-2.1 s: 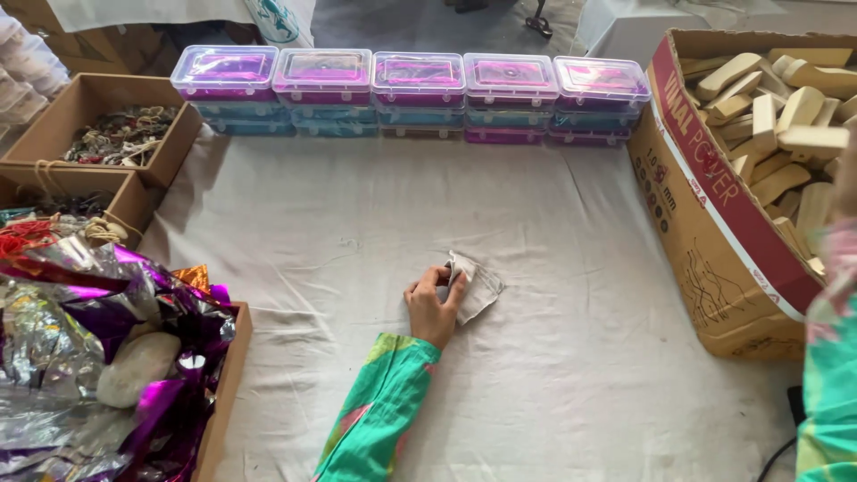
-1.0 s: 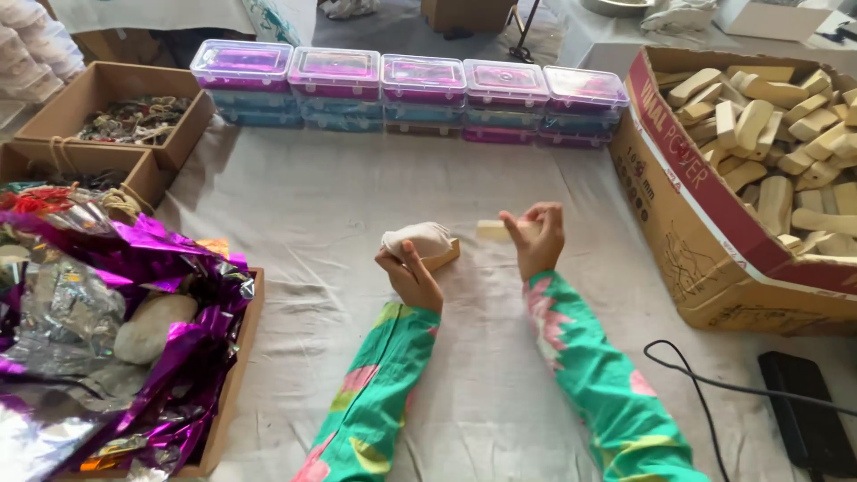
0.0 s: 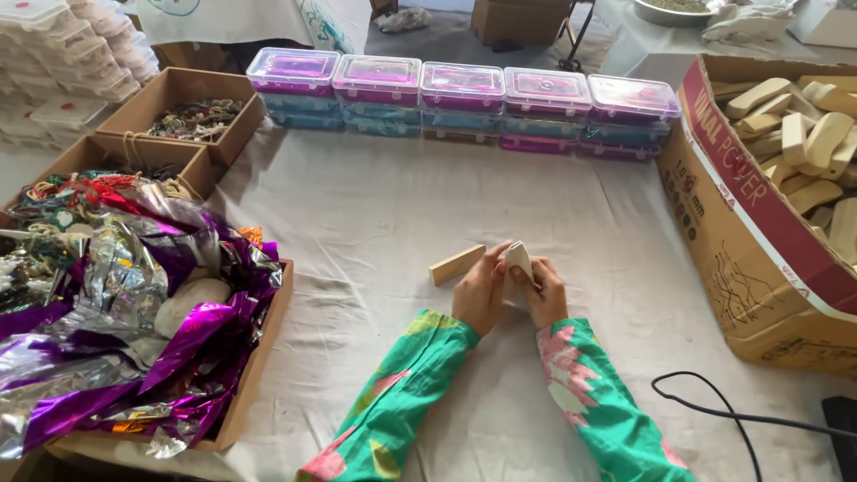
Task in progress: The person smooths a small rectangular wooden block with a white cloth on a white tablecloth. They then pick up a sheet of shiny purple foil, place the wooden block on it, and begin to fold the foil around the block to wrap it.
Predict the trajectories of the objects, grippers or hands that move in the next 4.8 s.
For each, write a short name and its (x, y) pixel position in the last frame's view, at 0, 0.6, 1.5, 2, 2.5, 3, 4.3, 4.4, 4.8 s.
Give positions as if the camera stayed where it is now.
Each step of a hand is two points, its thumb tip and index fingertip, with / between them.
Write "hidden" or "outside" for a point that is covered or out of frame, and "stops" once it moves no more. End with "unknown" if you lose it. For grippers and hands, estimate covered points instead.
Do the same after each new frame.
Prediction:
white cloth: (517, 261) (530, 267) (497, 273) (488, 279) (521, 266) (484, 278) (501, 272) (497, 270) (511, 268)
slotted wooden block: (457, 264) (499, 280) (508, 276) (499, 277) (499, 277) (509, 271) (494, 272) (493, 273) (491, 281)
slotted wooden block: (550, 271) (579, 282) stops
left hand: (504, 268)/(508, 242) (488, 296)/(481, 272) (492, 301)/(485, 275) (481, 291)/(471, 256) (485, 298)/(473, 258) (486, 292)/(472, 255) (492, 295)/(481, 262) (491, 294)/(480, 260) (475, 291)/(478, 262)
right hand: (516, 269)/(515, 263) (539, 267)/(550, 249) (518, 287)/(505, 274) (507, 293)/(490, 285) (530, 279)/(517, 264) (499, 297)/(485, 284) (515, 284)/(503, 277) (515, 283)/(503, 276) (524, 279)/(512, 270)

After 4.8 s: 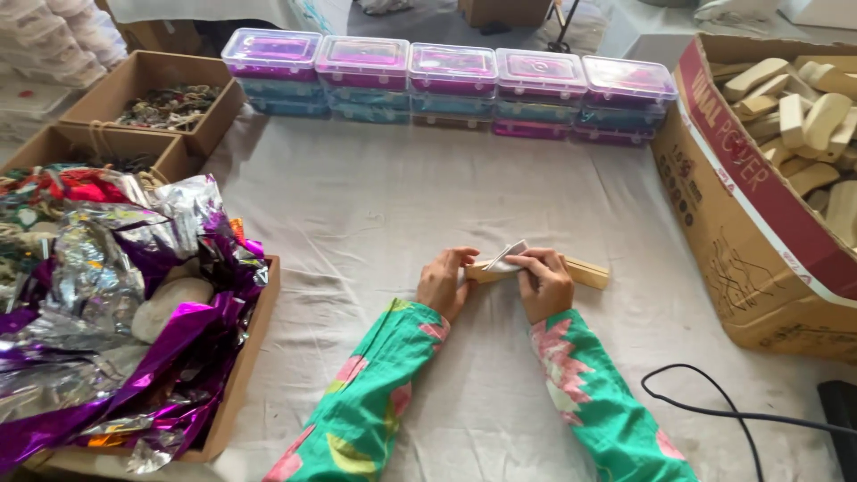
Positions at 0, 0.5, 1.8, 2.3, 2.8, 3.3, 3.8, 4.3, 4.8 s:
white cloth: (508, 258) (492, 262) (476, 275) (474, 272) (500, 258) (506, 259) (499, 259) (480, 270) (477, 273)
left hand: (471, 282)/(473, 252) (473, 283)/(470, 247) (471, 286)/(457, 232) (473, 280)/(454, 229) (484, 285)/(449, 230) (480, 287)/(465, 243) (484, 283)/(461, 238) (477, 284)/(460, 239) (479, 285)/(473, 253)
right hand: (522, 269)/(509, 260) (513, 271)/(499, 260) (498, 282)/(479, 268) (498, 282)/(476, 270) (518, 275)/(501, 258) (524, 276)/(509, 258) (518, 271)/(504, 255) (507, 278)/(490, 266) (502, 286)/(483, 271)

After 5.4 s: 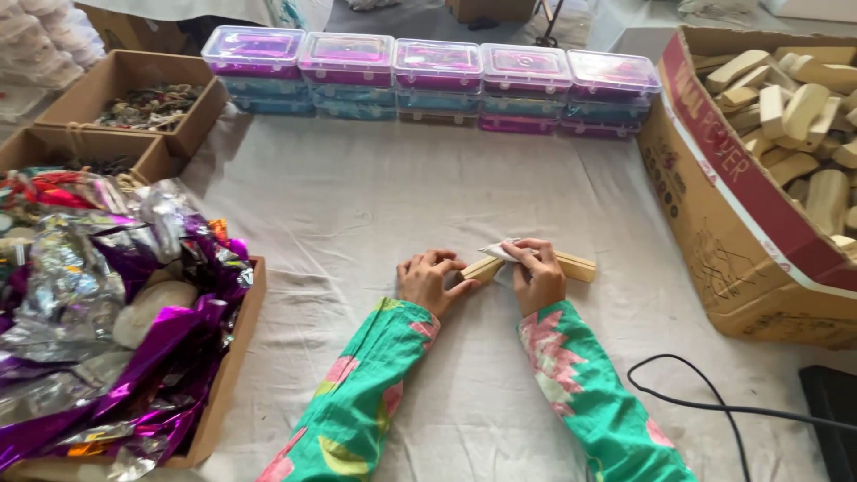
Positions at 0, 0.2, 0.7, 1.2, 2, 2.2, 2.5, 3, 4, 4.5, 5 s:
white cloth: (502, 253) (494, 257) (520, 249) (521, 256) (492, 248) (461, 266) (497, 247) (464, 263) (493, 246) (462, 266) (466, 257)
left hand: (477, 282)/(462, 263) (478, 287)/(464, 265) (476, 284)/(461, 266) (464, 270)/(456, 254) (464, 276)/(445, 231) (459, 274)/(446, 231) (470, 276)/(450, 234) (463, 277)/(451, 235) stops
right hand: (519, 262)/(507, 243) (514, 267)/(499, 248) (536, 263)/(523, 254) (539, 257)/(527, 240) (511, 273)/(488, 247) (493, 283)/(468, 260) (517, 268)/(499, 245) (492, 272)/(480, 261) (508, 262)/(494, 245) (486, 276)/(469, 262) (482, 276)/(462, 261)

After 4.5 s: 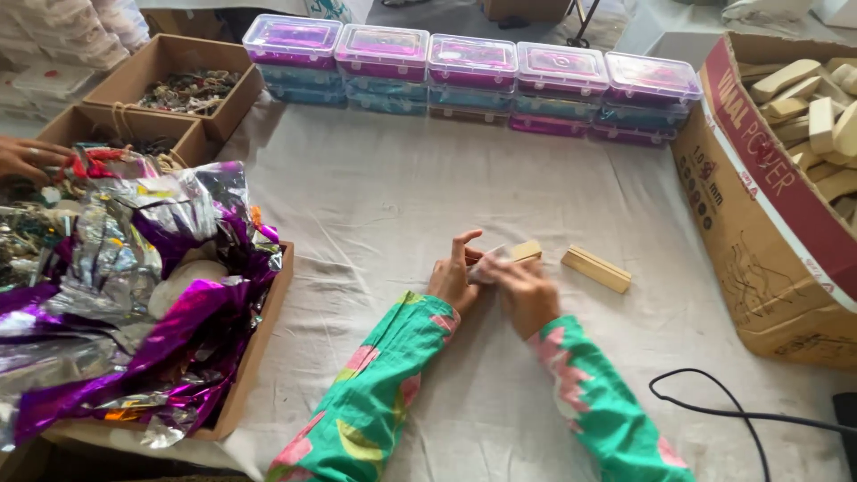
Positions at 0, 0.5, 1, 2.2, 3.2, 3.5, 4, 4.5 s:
white cloth: (487, 265) (493, 257) (526, 247) (497, 261) (528, 249) (504, 256) (519, 247) (494, 261)
left hand: (490, 278)/(477, 232) (483, 279)/(477, 230) (492, 280)/(477, 229) (492, 279)/(482, 238) (494, 283)/(484, 234) (488, 280)/(480, 232) (487, 274)/(486, 255) (489, 272)/(477, 238)
right hand: (511, 277)/(495, 262) (508, 276)/(489, 260) (539, 261)/(527, 243) (521, 277)/(502, 257) (534, 265)/(518, 243) (519, 278)/(494, 258) (541, 261)/(526, 239) (510, 279)/(489, 257)

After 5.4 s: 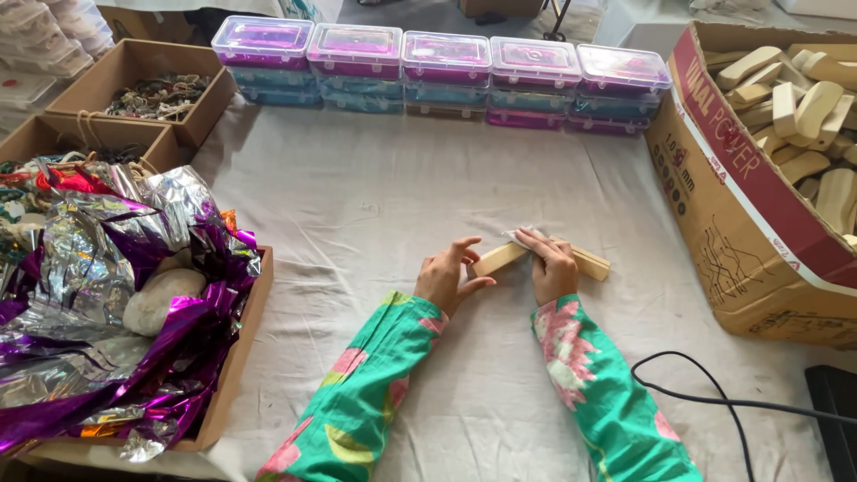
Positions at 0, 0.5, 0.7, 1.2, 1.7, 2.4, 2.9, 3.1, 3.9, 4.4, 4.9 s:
white cloth: (522, 237) (470, 263) (514, 247) (469, 260) (472, 259) (512, 244) (483, 252) (496, 243) (510, 242) (470, 261) (473, 262)
left hand: (493, 284)/(478, 240) (463, 274)/(458, 229) (476, 276)/(461, 228) (473, 278)/(458, 233) (472, 273)/(461, 233) (470, 278)/(464, 258) (474, 271)/(460, 245) (472, 270)/(460, 242) (470, 267)/(475, 246) (473, 278)/(466, 236) (469, 276)/(465, 233)
right hand: (533, 252)/(517, 231) (493, 285)/(467, 266) (526, 266)/(505, 242) (494, 279)/(470, 259) (489, 281)/(466, 259) (521, 267)/(504, 241) (509, 270)/(488, 248) (509, 266)/(487, 246) (516, 260)/(502, 239) (489, 282)/(467, 267) (488, 280)/(469, 266)

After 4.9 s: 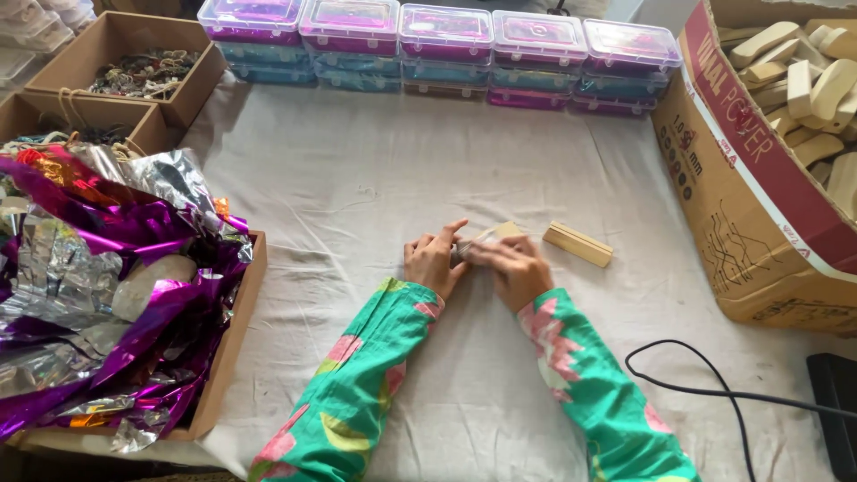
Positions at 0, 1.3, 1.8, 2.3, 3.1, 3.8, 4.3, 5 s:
white cloth: (473, 249) (542, 242) (514, 239) (536, 242) (481, 249) (514, 233) (479, 245) (518, 229)
slotted wooden block: (493, 238) (443, 216) stops
slotted wooden block: (578, 245) (546, 248) (495, 253) (502, 248) (502, 244) (489, 249) (507, 242) (490, 245)
left hand: (469, 263)/(465, 220) (444, 234)/(425, 213) (488, 269)/(479, 245) (485, 264)/(477, 242) (470, 265)/(468, 225) (475, 263)/(468, 222) (476, 266)/(467, 219) (475, 261)/(471, 229)
right hand: (488, 268)/(469, 254) (535, 252)/(542, 230) (522, 256)/(504, 236) (543, 245)/(532, 226) (494, 269)/(472, 252) (522, 253)/(507, 231) (497, 270)/(476, 249) (526, 250)/(508, 230)

